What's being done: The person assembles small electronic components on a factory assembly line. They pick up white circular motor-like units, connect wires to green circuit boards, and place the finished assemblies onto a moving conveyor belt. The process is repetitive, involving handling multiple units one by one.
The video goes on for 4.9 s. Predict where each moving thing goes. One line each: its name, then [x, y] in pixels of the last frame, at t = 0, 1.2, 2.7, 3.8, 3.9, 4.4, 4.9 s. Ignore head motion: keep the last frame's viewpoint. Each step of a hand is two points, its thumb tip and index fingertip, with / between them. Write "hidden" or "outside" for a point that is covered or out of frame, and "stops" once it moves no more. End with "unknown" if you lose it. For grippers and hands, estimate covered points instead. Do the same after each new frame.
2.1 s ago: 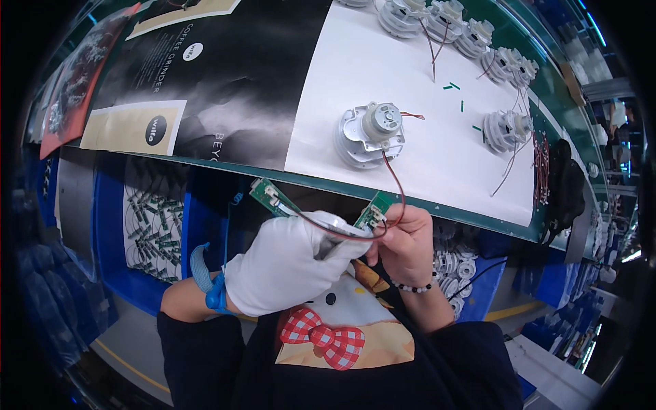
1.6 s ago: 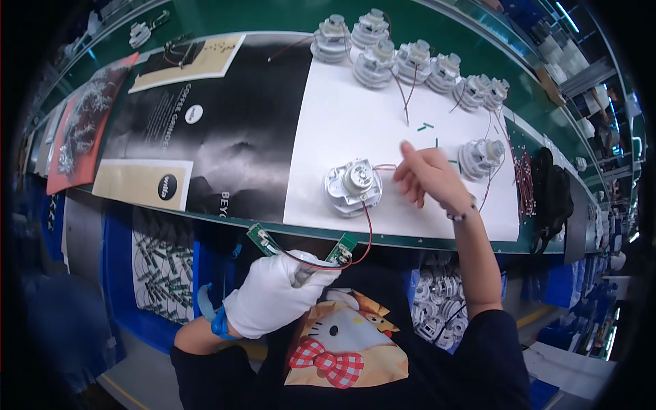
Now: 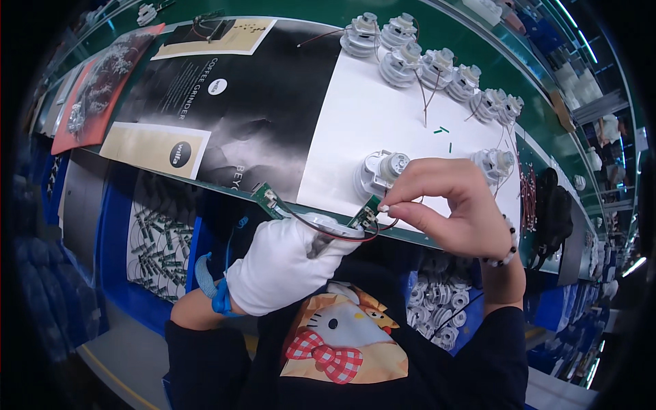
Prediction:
white round motor unit with wires: [380, 175] [380, 175] [444, 42] outside stops
pair of green circuit boards joined by wires: [320, 219] [328, 235] [435, 22] outside stops
white round motor unit with wires: [494, 166] [494, 166] hidden [451, 178] [432, 173] stops
pair of green circuit boards joined by wires: [208, 26] [208, 26] [208, 26] [208, 26] [206, 24] [279, 85] [321, 139]
left hand: [351, 239]/[355, 224] [341, 254]/[347, 243] [266, 172]/[256, 132] [206, 35]/[197, 25] [214, 43]/[204, 43] [273, 123]/[266, 123] [289, 150]/[268, 164]
right hand: [396, 213]/[387, 208] [386, 219]/[385, 201] [430, 47]/[454, 42] [449, 190]/[471, 174] [421, 189]/[446, 165] [447, 216]/[458, 202] [424, 235]/[423, 231]

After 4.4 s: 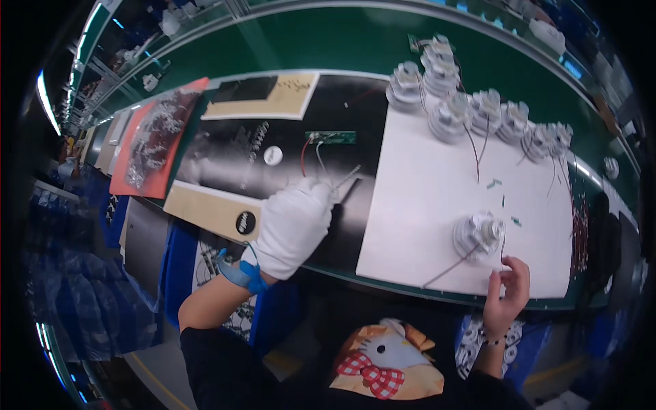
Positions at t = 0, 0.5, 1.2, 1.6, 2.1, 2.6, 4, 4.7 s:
pair of green circuit boards joined by wires: [329, 160] [374, 217] [376, 214] [348, 210] [349, 206] [315, 236] [407, 302] [409, 320]
left hand: [328, 197]/[322, 198] [344, 232]/[326, 243] [352, 173]/[370, 171] [301, 239]/[298, 233] [319, 238]/[323, 223] [327, 260]/[322, 247] [427, 319]/[431, 307] [422, 338]/[440, 308]
right hand: [496, 272]/[506, 259] [473, 291]/[473, 286] [474, 276]/[472, 278] [469, 288]/[466, 287] [461, 293]/[456, 292] [462, 294]/[458, 292] [452, 302]/[456, 301] [456, 310]/[465, 311]

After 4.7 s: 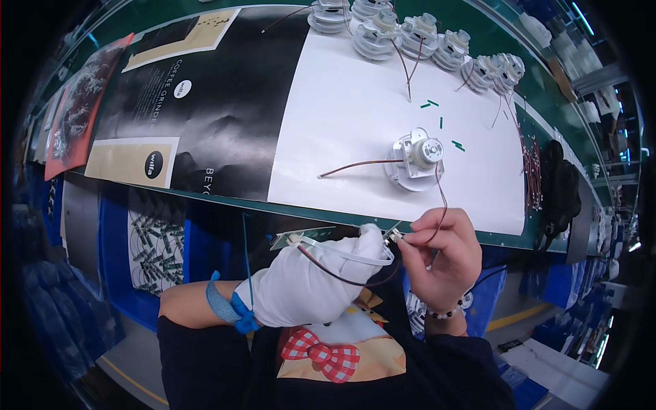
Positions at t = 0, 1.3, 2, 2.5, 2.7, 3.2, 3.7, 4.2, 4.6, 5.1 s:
pair of green circuit boards joined by wires: [338, 253] [312, 210] [275, 169] [281, 185] [285, 187] [281, 197] [287, 192] [295, 175] [311, 168] [314, 184]
left hand: [359, 277]/[376, 235] [331, 226]/[335, 210] [296, 176]/[304, 168] [305, 202]/[307, 183] [309, 204]/[313, 187] [323, 210]/[326, 188] [323, 214]/[334, 178] [336, 187]/[337, 152] [343, 195]/[345, 177] [353, 208]/[356, 194]
right hand: [397, 238]/[409, 238] [384, 226]/[384, 209] [350, 212]/[343, 203] [348, 216]/[345, 209] [348, 217]/[349, 212] [358, 208]/[361, 206] [361, 202]/[364, 201] [369, 191]/[369, 180] [366, 193]/[368, 183] [377, 201]/[378, 192]

